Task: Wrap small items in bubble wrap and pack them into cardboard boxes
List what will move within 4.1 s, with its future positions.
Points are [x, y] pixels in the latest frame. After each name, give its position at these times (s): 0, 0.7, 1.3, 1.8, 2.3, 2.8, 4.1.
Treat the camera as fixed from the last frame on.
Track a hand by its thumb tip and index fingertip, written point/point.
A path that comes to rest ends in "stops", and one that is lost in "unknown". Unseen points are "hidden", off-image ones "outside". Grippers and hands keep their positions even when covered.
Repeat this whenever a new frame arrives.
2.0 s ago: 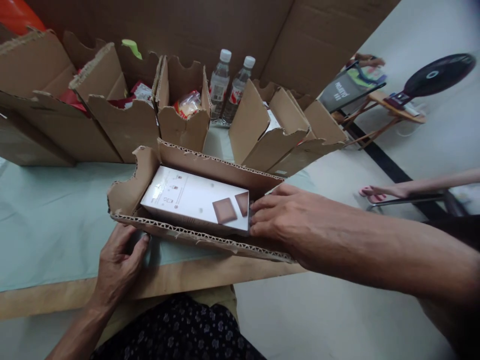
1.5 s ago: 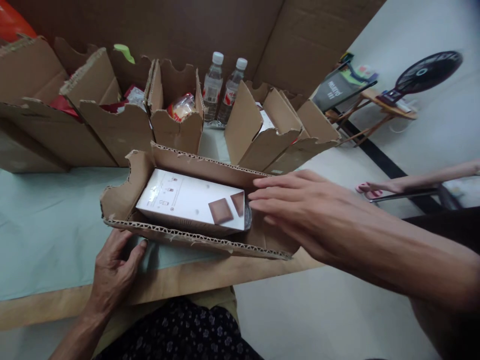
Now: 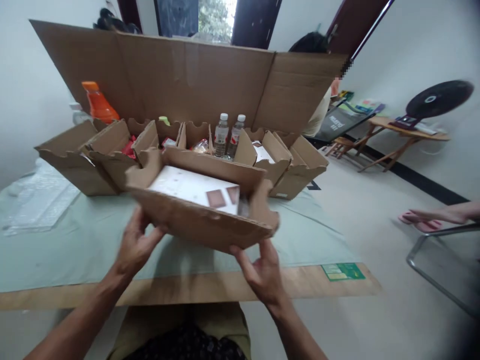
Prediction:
cardboard box with white carton: [204, 203] [259, 201] [239, 173] [233, 162] [229, 154] stops
cardboard box with orange snack packs: [198, 138] [198, 138] [198, 138] [198, 138] [198, 138] [188, 179] [231, 183]
small bubble wrap roll: [244, 207] [274, 219] hidden hidden hidden hidden hidden
left hand: [167, 220]/[159, 204] [227, 224]/[222, 197] [221, 221]/[216, 196] [214, 216]/[210, 195] [212, 211]/[207, 193] [165, 230]/[157, 217] [201, 218]/[196, 197]
right hand: [236, 240]/[242, 219] [269, 232]/[270, 225] [247, 202]/[250, 204] [223, 199]/[219, 191] [205, 172]/[200, 152] [206, 201]/[203, 208] [248, 216]/[250, 215]

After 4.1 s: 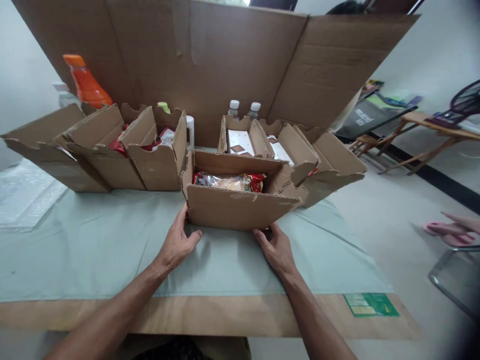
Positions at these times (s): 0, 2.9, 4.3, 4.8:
bubble wrap piece: hidden [9, 305] [208, 255] [187, 284]
left hand: [198, 230]/[194, 203] outside [163, 266]/[176, 258] [146, 301]/[171, 279]
right hand: [255, 229]/[257, 227] [243, 292]/[238, 258] [251, 287]/[233, 278] [190, 342]/[182, 345]

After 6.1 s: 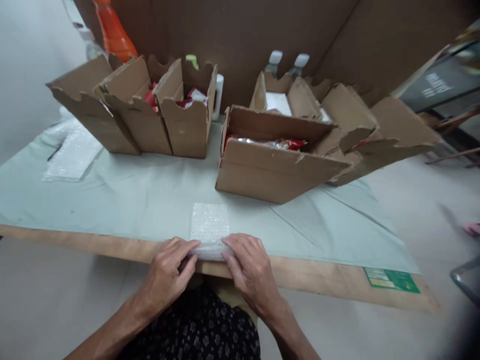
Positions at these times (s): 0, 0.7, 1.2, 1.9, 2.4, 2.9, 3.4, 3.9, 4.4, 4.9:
cardboard box with orange snack packs: [276, 156] [276, 156] [276, 156] [276, 156] [276, 156] [272, 160] [274, 154] [272, 166] [247, 126] [205, 190]
bubble wrap piece: [210, 232] [210, 228] [204, 226] [229, 255] [394, 192] [332, 178] [301, 171] [287, 178] [270, 187] [250, 198]
left hand: [192, 253]/[201, 244] [195, 246]/[201, 228] [193, 225]/[196, 215] [219, 255]/[228, 250] [250, 169]/[262, 151] [244, 182]/[253, 180] [239, 179]/[248, 159] [242, 187]/[229, 150] [196, 194]/[164, 140] [176, 242]/[144, 207]
right hand: [228, 254]/[220, 248] [224, 248]/[215, 239] [217, 238]/[210, 226] [237, 266]/[237, 229] [389, 201]/[400, 187] unknown

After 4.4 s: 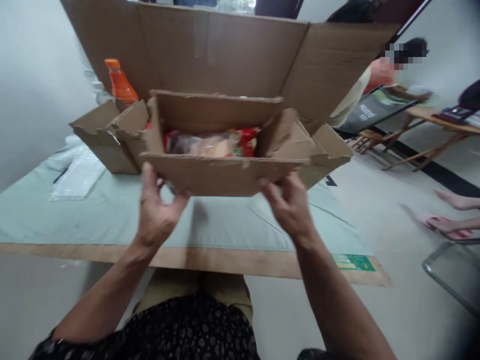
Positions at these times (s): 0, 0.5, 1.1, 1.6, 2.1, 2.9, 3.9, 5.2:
cardboard box with orange snack packs: [221, 150] [197, 195] [196, 181] [200, 178] [214, 150] [220, 123] stops
cardboard box with dark red pouch: [181, 137] [181, 137] [181, 137] [181, 137] [181, 137] [181, 137] [203, 196] [240, 166]
bubble wrap piece: [242, 191] [229, 198] [221, 165] [219, 162] [224, 137] [224, 130] stops
left hand: [191, 195]/[169, 161] [175, 240]/[150, 212] [200, 242]/[183, 213] [206, 241]/[200, 212] [222, 196]/[218, 168] [171, 200]/[172, 191] [152, 202]/[143, 183] [203, 206]/[196, 182]
right hand: [261, 186]/[262, 184] [234, 204]/[233, 194] [229, 166]/[234, 152] [225, 174]/[226, 160] [232, 178]/[230, 174] [209, 172]/[206, 167] [265, 210]/[269, 188] [244, 204]/[248, 202]

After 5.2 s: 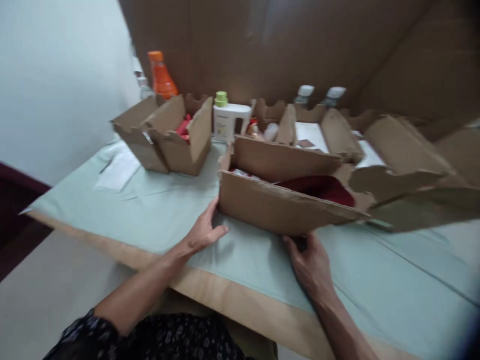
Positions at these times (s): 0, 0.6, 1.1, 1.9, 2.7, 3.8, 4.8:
cardboard box with dark red pouch: [289, 190] [275, 195] [275, 195] [275, 195] [275, 195] [275, 195] [280, 197]
long bubble wrap strip: [119, 170] [117, 168] [98, 178] [144, 265] [242, 262] [252, 265] [251, 260]
left hand: [227, 228]/[223, 195] [123, 186]/[120, 179] [82, 188]/[87, 189] unknown
right hand: [284, 235]/[288, 231] [290, 236]/[295, 229] [301, 239]/[305, 226] [204, 271]/[198, 271] [318, 309]/[316, 308] [336, 298]/[330, 286] [306, 241]/[305, 236]

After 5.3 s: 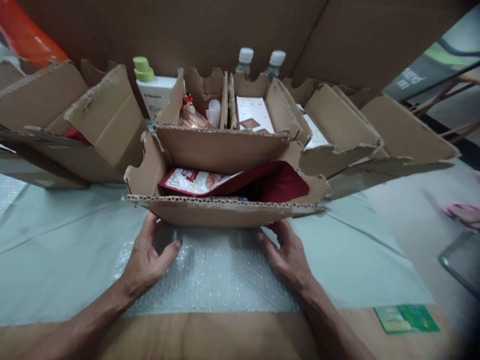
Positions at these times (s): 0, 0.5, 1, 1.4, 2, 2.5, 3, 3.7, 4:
cardboard box with dark red pouch: [225, 185] [217, 192] stops
long bubble wrap strip: [210, 275] [201, 279] [197, 276] [187, 319] [100, 313] [97, 309] [105, 272] [104, 274] [109, 275]
left hand: [175, 235]/[167, 204] [158, 283]/[168, 261] [131, 262]/[132, 248] [102, 329]/[111, 280] outside/[77, 346] outside [87, 310]/[99, 280] [69, 353]/[76, 321] [92, 310]/[102, 282]
right hand: [260, 230]/[261, 217] [259, 290]/[247, 280] [272, 277]/[273, 267] [279, 309]/[275, 290] [126, 312]/[81, 296] [130, 317]/[110, 315] [122, 333]/[117, 280] [114, 325]/[101, 322] [120, 341]/[107, 329]

